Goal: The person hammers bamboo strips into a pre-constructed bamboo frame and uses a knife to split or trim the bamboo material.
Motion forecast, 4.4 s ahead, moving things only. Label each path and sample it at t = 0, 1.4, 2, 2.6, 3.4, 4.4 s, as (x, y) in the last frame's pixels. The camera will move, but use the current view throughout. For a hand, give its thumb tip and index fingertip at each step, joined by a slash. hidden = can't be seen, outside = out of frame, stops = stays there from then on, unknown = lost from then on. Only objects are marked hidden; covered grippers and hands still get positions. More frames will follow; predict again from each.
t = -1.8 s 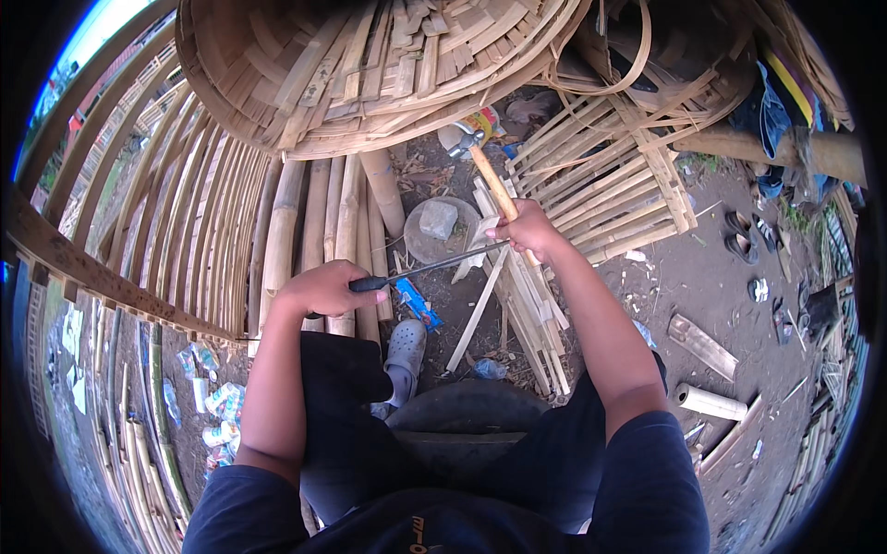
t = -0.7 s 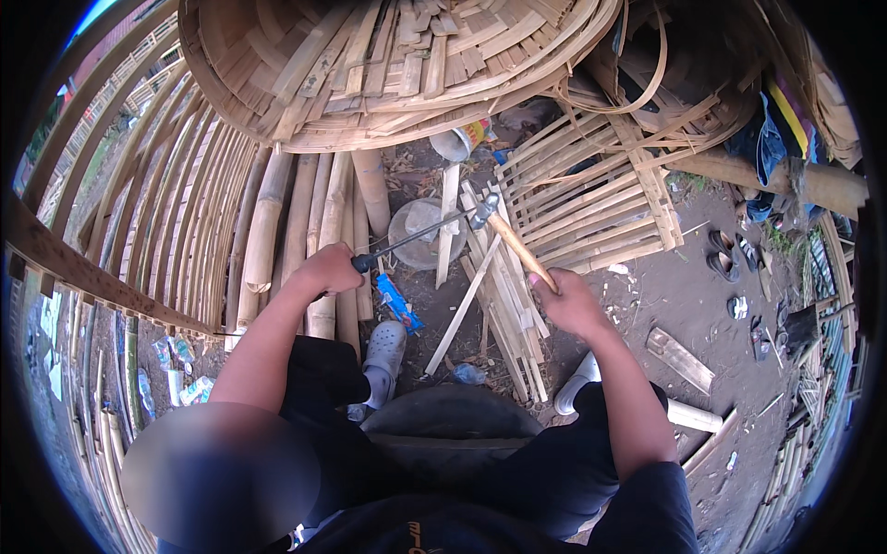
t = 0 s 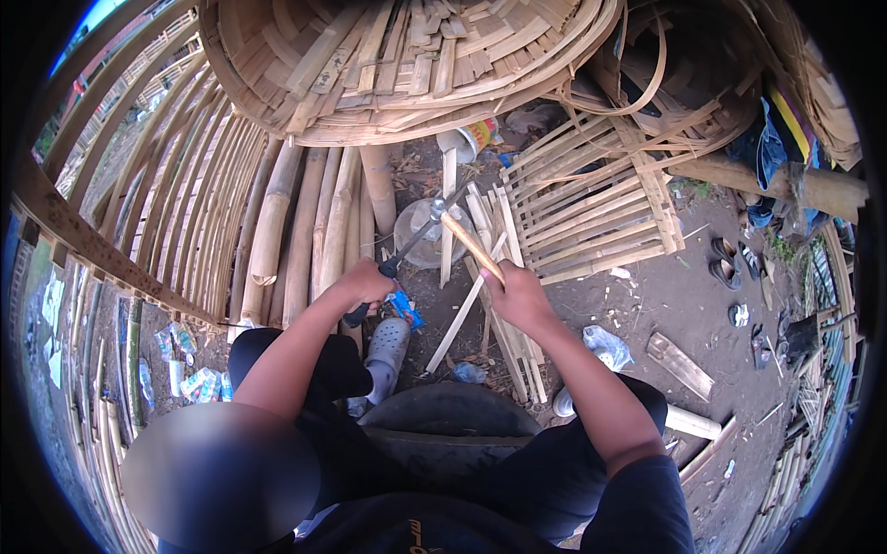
ball-peen hammer with wooden handle: (467, 241) (447, 239) (491, 190) (488, 256) (512, 330) (529, 325)
long knife with black handle: (410, 247) (410, 259) (407, 257) (402, 300) (492, 316) (497, 352)
narrow bamboo strip: (448, 217) (446, 217) (444, 216) (377, 228) (382, 236) (382, 236)
left hand: (394, 288)/(384, 297) (394, 297)/(390, 307) (390, 298)/(386, 308) (407, 327)/(396, 331) (493, 365)/(485, 358) (397, 282)/(390, 282)
right hand: (485, 273)/(502, 282) (468, 272)/(484, 278) (484, 234)/(495, 246) (502, 283)/(515, 296) (482, 321)/(485, 339) (500, 335)/(510, 341)

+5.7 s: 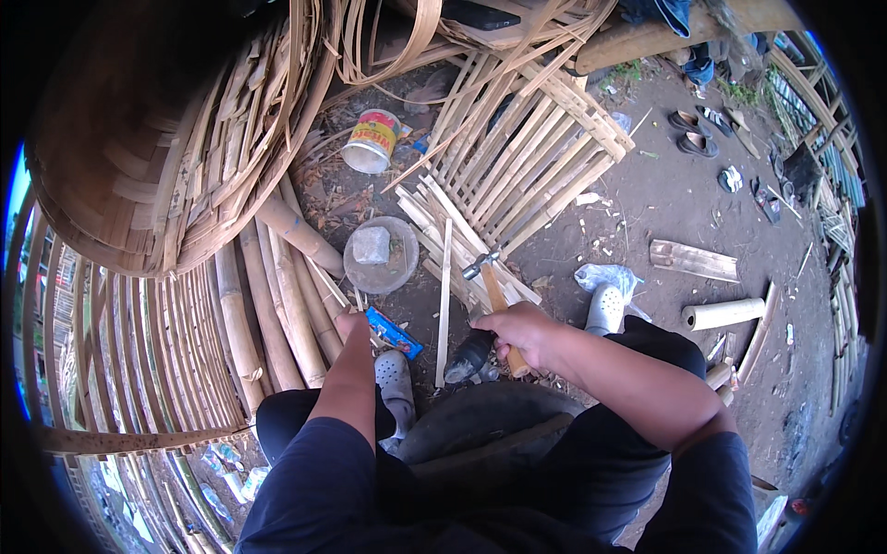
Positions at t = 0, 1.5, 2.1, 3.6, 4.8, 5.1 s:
ball-peen hammer with wooden handle: (498, 302) (556, 256) (577, 243) (581, 216) (580, 231) (568, 231)
long knife with black handle: (474, 346) (512, 280) (533, 267) (533, 228) (535, 243) (522, 243)
wide pale bamboo slat: (474, 255) (474, 255) (489, 259) (488, 204) (451, 261) (430, 225)
left hand: (358, 313)/(348, 307) (492, 297)/(494, 293) (497, 274)/(500, 267) (484, 306)/(479, 274) (456, 289)/(449, 269) (438, 272)/(443, 260)
right hand: (475, 324)/(485, 332) (527, 256)/(526, 258) (551, 244)/(545, 247) (554, 210)/(552, 208) (553, 229)/(554, 225) (542, 230)/(543, 227)

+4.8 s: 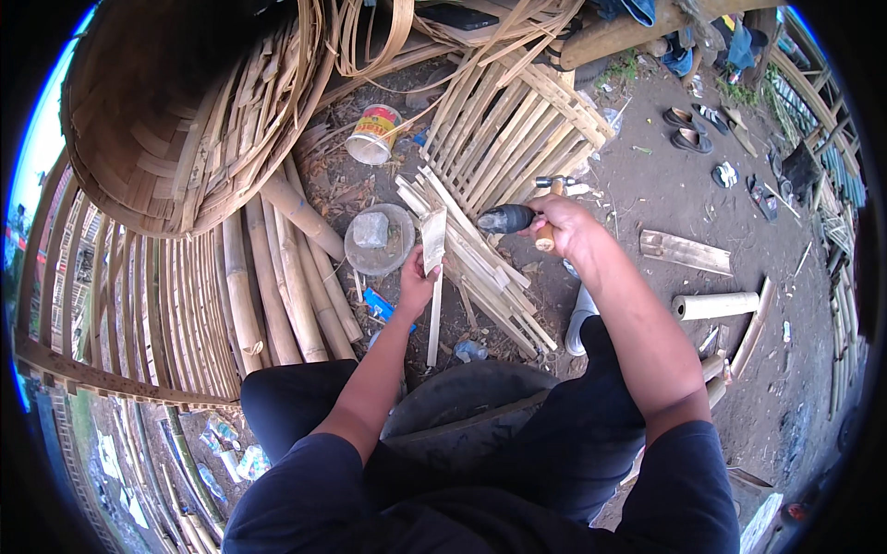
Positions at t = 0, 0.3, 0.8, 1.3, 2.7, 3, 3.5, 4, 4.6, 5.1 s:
ball-peen hammer with wooden handle: (552, 208) (539, 207) (520, 209) (517, 218) (462, 218) (443, 204) (433, 215) (409, 222) (417, 196) (414, 213)
long knife with black handle: (509, 219) (496, 218) (478, 231) (475, 243) (448, 266) (429, 248) (427, 260) (406, 256) (364, 267) (367, 266)
wide pale bamboo slat: (434, 241) (414, 205) (361, 209) (381, 252) (410, 262) (408, 263) (413, 263) (373, 252) (358, 266) (356, 276)
left hand: (439, 268)/(432, 248) (421, 250)/(426, 238) (401, 246)/(403, 242) (397, 267)/(401, 257) (414, 275)/(412, 268) (414, 274)/(409, 269) (416, 277)/(407, 273) (416, 273)/(434, 290) (371, 282)/(382, 292) (370, 293)/(377, 317)
right hand: (525, 206)/(527, 203) (514, 207)/(516, 203) (495, 210)/(496, 209) (492, 221)/(492, 222) (448, 271)/(469, 259) (436, 273)/(456, 263) (429, 285)/(449, 273) (412, 293)/(427, 285) (424, 255)/(444, 258) (438, 252)/(466, 255)

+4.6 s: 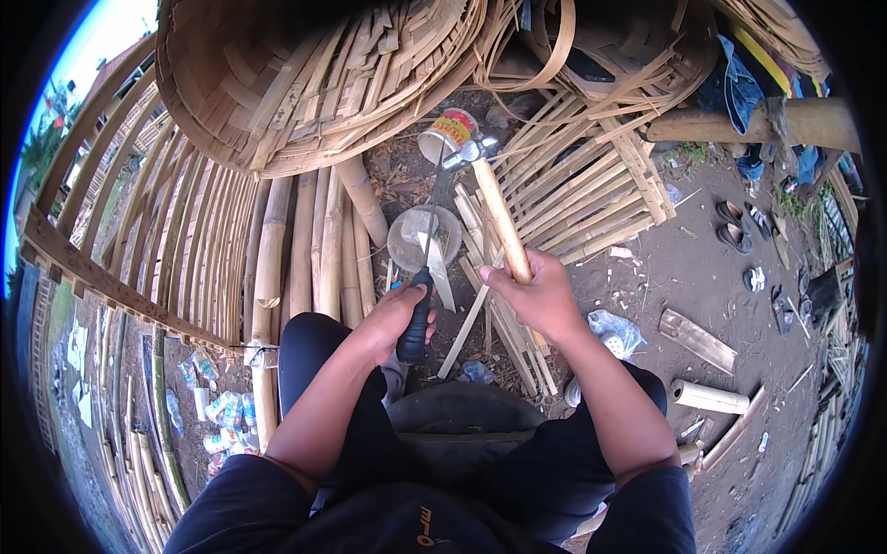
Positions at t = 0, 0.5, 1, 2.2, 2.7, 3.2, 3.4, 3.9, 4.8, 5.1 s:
ball-peen hammer with wooden handle: (500, 219) (489, 232) (484, 207) (466, 207) (466, 204) (476, 229) (479, 237) (485, 249) (510, 250) (501, 249)
long knife with black handle: (424, 266) (428, 266) (439, 279) (425, 286) (417, 280) (405, 266) (403, 265) (419, 281) (423, 273) (419, 268)
wide pale bamboo slat: (438, 269) (443, 277) (446, 277) (435, 275) (425, 272) (420, 270) (418, 269) (429, 277) (429, 275) (423, 271)
left hand: (427, 283)/(433, 295) (424, 293)/(420, 317) (437, 308)/(428, 328) (428, 310)/(416, 336) (417, 305)/(407, 323) (403, 289)/(396, 316) (402, 284)/(397, 314) (415, 297)/(394, 330) (403, 318)/(390, 323) (396, 312)/(385, 315)
right hand: (489, 275)/(505, 284) (501, 276)/(523, 286) (462, 267)/(478, 256) (453, 261)/(469, 261) (464, 252)/(482, 260) (499, 263)/(517, 275) (505, 269)/(522, 279) (513, 283)/(530, 286) (528, 291)/(546, 299) (523, 289)/(542, 298)

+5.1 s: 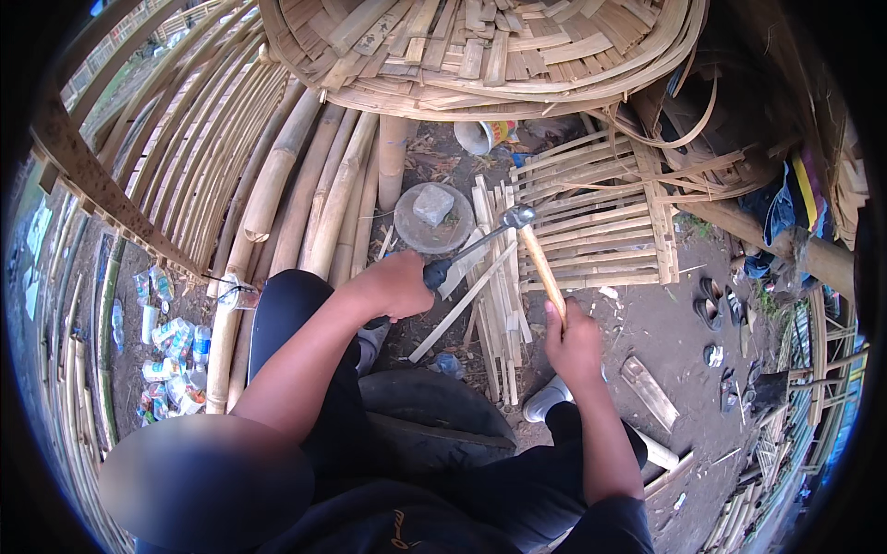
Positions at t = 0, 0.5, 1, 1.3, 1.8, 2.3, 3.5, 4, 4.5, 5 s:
ball-peen hammer with wooden handle: (541, 263) (537, 268) (542, 258) (642, 304) (532, 262) (539, 276) (525, 266) (508, 283) (627, 259) (508, 284)
long knife with black handle: (459, 256) (461, 248) (460, 246) (462, 251) (449, 253) (433, 244) (465, 273) (460, 290) (452, 262) (444, 254)
wide pale bamboo slat: (463, 260) (461, 257) (458, 256) (459, 259) (452, 260) (439, 254) (472, 264) (469, 276) (456, 261) (451, 253)
left hand: (422, 294)/(406, 294) (414, 292)/(405, 295) (415, 291)/(408, 289) (414, 293)/(409, 287) (410, 295)/(402, 292) (404, 291)/(398, 291) (426, 305)/(418, 313) (412, 313)/(403, 317) (411, 302)/(403, 315) (408, 296)/(402, 307)
right hand: (551, 308)/(563, 321) (540, 308)/(551, 321) (551, 298)/(560, 311) (582, 298)/(580, 311) (541, 300)/(551, 312) (540, 307)/(547, 323) (535, 304)/(545, 319) (514, 321)/(524, 332) (596, 295)/(587, 310) (514, 319)/(521, 330)

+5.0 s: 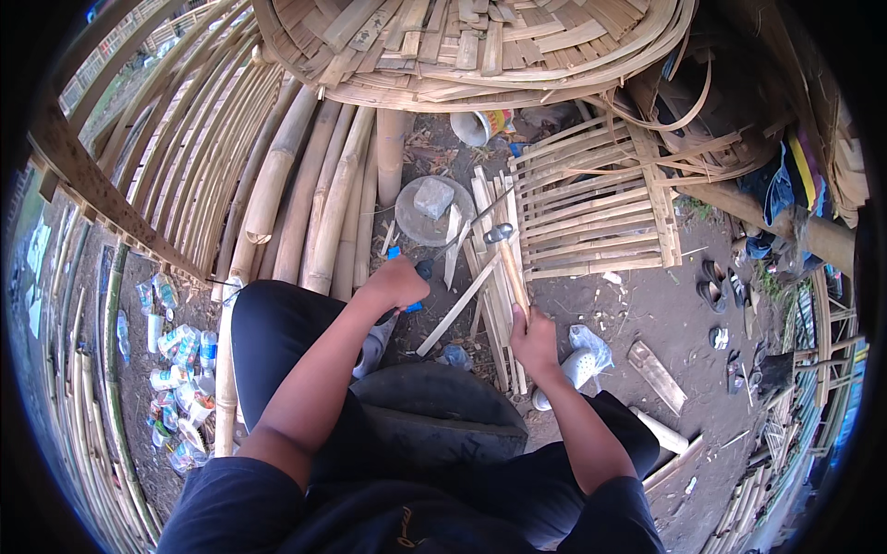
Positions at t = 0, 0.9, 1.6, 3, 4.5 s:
ball-peen hammer with wooden handle: (511, 273) (617, 208) (507, 318) (689, 290) (728, 278)
left hand: (413, 290)/(407, 301) (412, 288)/(405, 300) (404, 284)/(395, 292) (415, 282)/(410, 273) (401, 275)/(397, 269)
right hand: (519, 308)/(526, 318) (607, 263)/(607, 282) (510, 337)/(517, 349) (624, 252)/(613, 290) (647, 231)/(638, 283)

